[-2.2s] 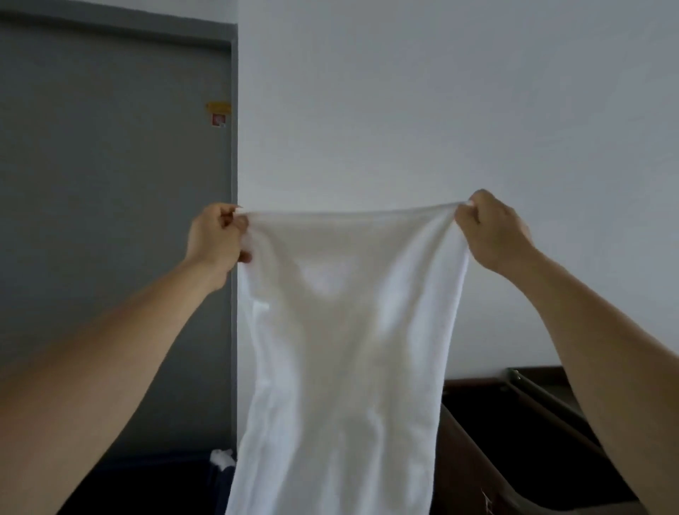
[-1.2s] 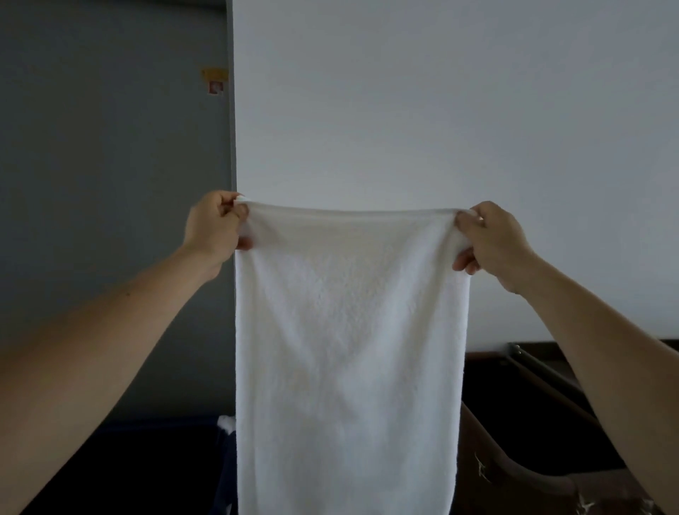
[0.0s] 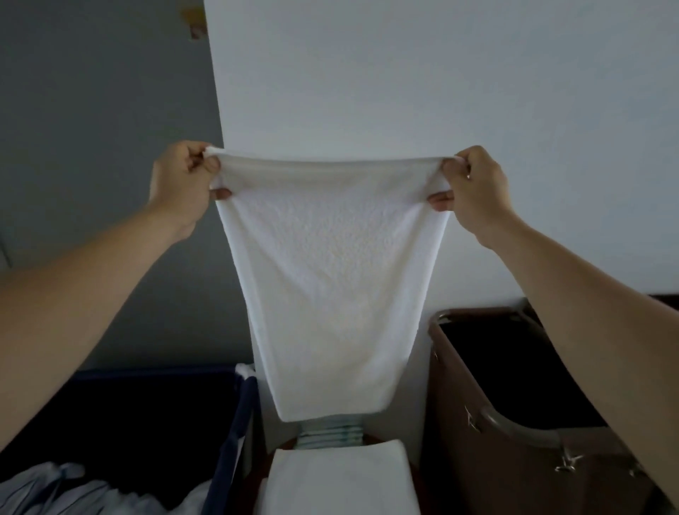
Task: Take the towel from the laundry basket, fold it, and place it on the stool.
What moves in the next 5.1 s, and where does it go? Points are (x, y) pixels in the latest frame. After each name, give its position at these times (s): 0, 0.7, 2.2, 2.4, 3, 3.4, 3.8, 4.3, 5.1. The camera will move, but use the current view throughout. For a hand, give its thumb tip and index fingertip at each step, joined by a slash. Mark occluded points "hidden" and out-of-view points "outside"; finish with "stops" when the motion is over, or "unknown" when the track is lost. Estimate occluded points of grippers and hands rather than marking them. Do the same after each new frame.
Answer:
white towel: (332, 281) (321, 502) outside outside outside outside outside (338, 449) outside
left hand: (211, 157)/(210, 152) (187, 398)/(192, 389) (268, 471)/(258, 476) (266, 510)/outside outside outside outside (253, 437)/(263, 428) outside
right hand: (451, 160)/(449, 171) (429, 387)/(433, 401) (397, 475)/(407, 480) (399, 503)/outside outside outside outside (391, 416)/(402, 410) outside

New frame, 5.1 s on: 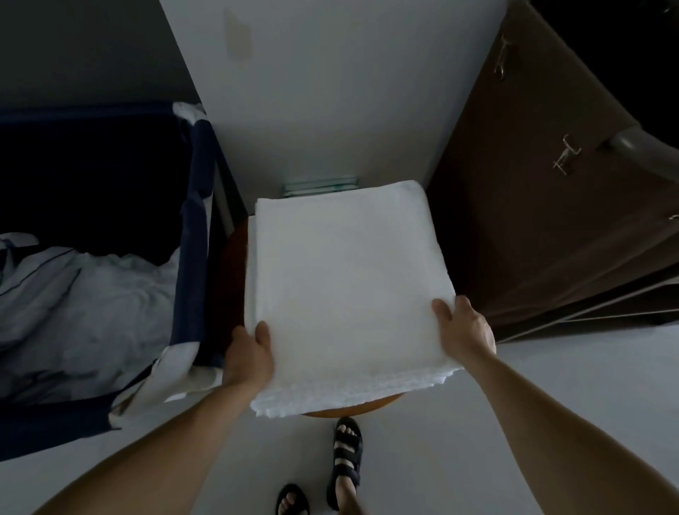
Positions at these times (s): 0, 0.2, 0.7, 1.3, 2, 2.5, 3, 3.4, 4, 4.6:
white towel: (348, 285) (349, 285) (363, 276) stops
white towel: (122, 308) (122, 308) (122, 308) (122, 308) (122, 308) (124, 315) (13, 283) outside outside (383, 266)
left hand: (258, 321)/(249, 338) (271, 322)/(242, 303) (326, 332)/(310, 294) (183, 251)/(162, 219) (75, 303)/(63, 283) (84, 319)/(81, 307) (31, 300)/(40, 239) outside unknown
right hand: (439, 299)/(453, 314) (425, 296)/(448, 276) (382, 314)/(390, 279) (233, 248)/(242, 209) (109, 319)/(131, 278) (139, 326)/(151, 314) (24, 269)/(37, 253) outside outside (386, 140)/(388, 120)

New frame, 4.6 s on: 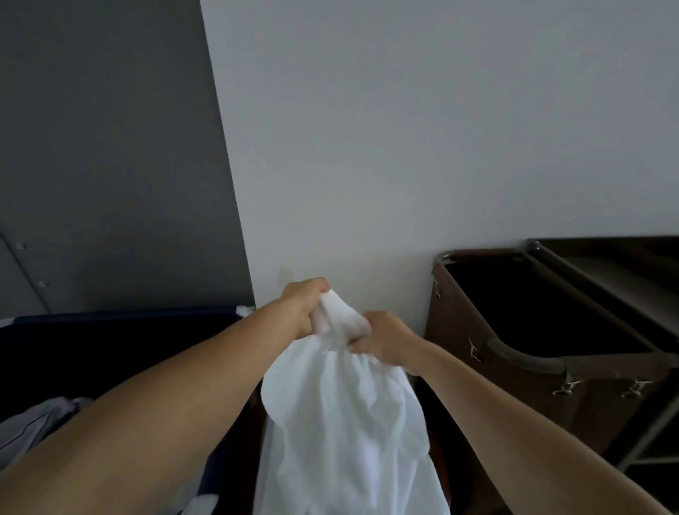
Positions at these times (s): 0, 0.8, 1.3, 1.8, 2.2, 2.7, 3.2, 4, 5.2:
white towel: (345, 414) (337, 359) (327, 352) (331, 374) (333, 363) (334, 360) (333, 353) (316, 364) (317, 372)
left hand: (330, 291)/(327, 295) (300, 226)/(292, 252) (307, 251)/(297, 265) (335, 308)/(322, 297) (307, 246)/(305, 256) (314, 299)/(315, 274) (319, 233)/(319, 242) (307, 249)/(307, 247) (319, 257)/(333, 270)
right hand: (346, 348)/(349, 338) (353, 251)/(366, 249) (389, 217)/(401, 227) (382, 202)/(377, 190) (390, 234)/(389, 229) (350, 250)/(355, 255) (353, 275)/(355, 251) (326, 295)/(326, 263) (335, 251)/(314, 240)

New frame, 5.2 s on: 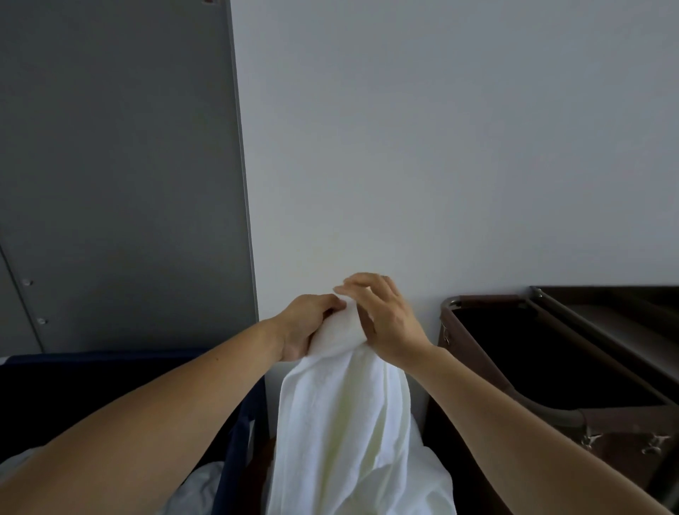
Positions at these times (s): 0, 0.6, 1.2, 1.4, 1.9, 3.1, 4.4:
white towel: (345, 425) (347, 403) (344, 421) (348, 425) (333, 401) (355, 359) (365, 335)
left hand: (344, 306)/(355, 319) (320, 267)/(320, 279) (342, 305)/(348, 316) (344, 316)/(344, 326) (332, 271)/(339, 278) (333, 227)/(323, 253) (366, 129)/(359, 156)
right hand: (361, 301)/(341, 290) (349, 313)/(360, 314) (340, 298)/(355, 299) (343, 305)/(365, 307) (355, 305)/(363, 298) (371, 256)/(375, 270) (387, 324)/(389, 324)

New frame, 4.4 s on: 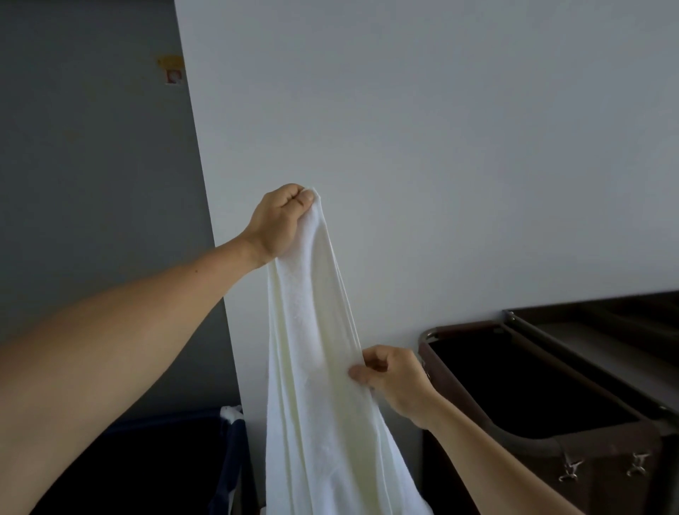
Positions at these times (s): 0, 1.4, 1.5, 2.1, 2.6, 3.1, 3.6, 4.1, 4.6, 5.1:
white towel: (324, 388) (326, 426) (335, 439) (318, 443) (309, 411) (318, 418) (331, 407) (338, 461) (332, 471) (330, 473)
left hand: (305, 191)/(304, 214) (240, 246)/(242, 254) (248, 277)/(255, 252) (305, 320)/(280, 343) (272, 264)/(259, 287) (269, 281)/(254, 302) (277, 284)/(260, 304) (257, 344)/(262, 349) (332, 351)/(329, 369) (326, 355)/(331, 362)
right hand: (348, 372)/(350, 371) (405, 394)/(414, 408) (387, 372)/(397, 386) (317, 332)/(320, 333) (402, 363)/(395, 355) (402, 360)/(431, 369) (428, 335)/(430, 329) (446, 390)/(446, 388) (352, 361)/(346, 350) (353, 358)/(337, 339)

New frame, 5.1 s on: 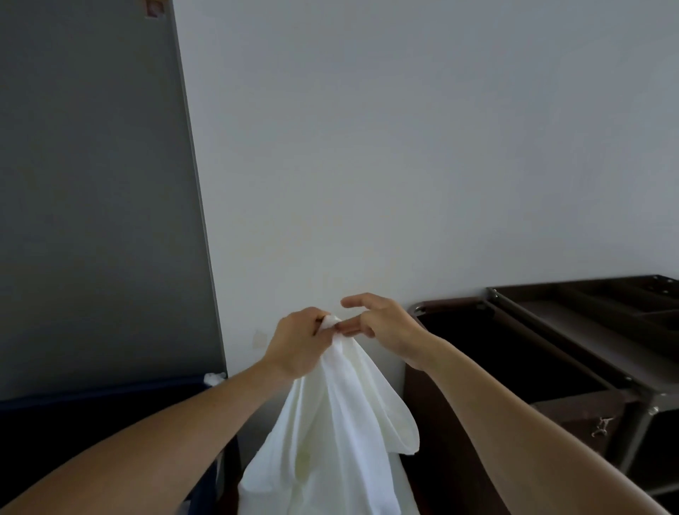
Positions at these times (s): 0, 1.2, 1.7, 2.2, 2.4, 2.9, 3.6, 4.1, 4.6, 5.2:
white towel: (334, 435) (305, 216) (331, 225) (336, 244) (335, 248) (330, 272) (329, 354) outside outside (334, 492)
left hand: (330, 323)/(334, 330) (169, 39)/(170, 61) (193, 66)/(195, 69) (203, 113)/(208, 116) (198, 110)/(210, 108) (236, 120)/(238, 120) (187, 257)/(191, 258) (197, 462)/(210, 463) (253, 444)/(256, 442) (260, 424)/(260, 430)
right hand: (359, 326)/(341, 308) (414, 72)/(438, 89) (441, 46)/(462, 66) (438, 104)/(455, 113) (432, 111)/(447, 116) (424, 132)/(435, 126) (445, 243)/(459, 237) (457, 431)/(468, 428) (394, 425)/(400, 415) (383, 408)/(386, 409)

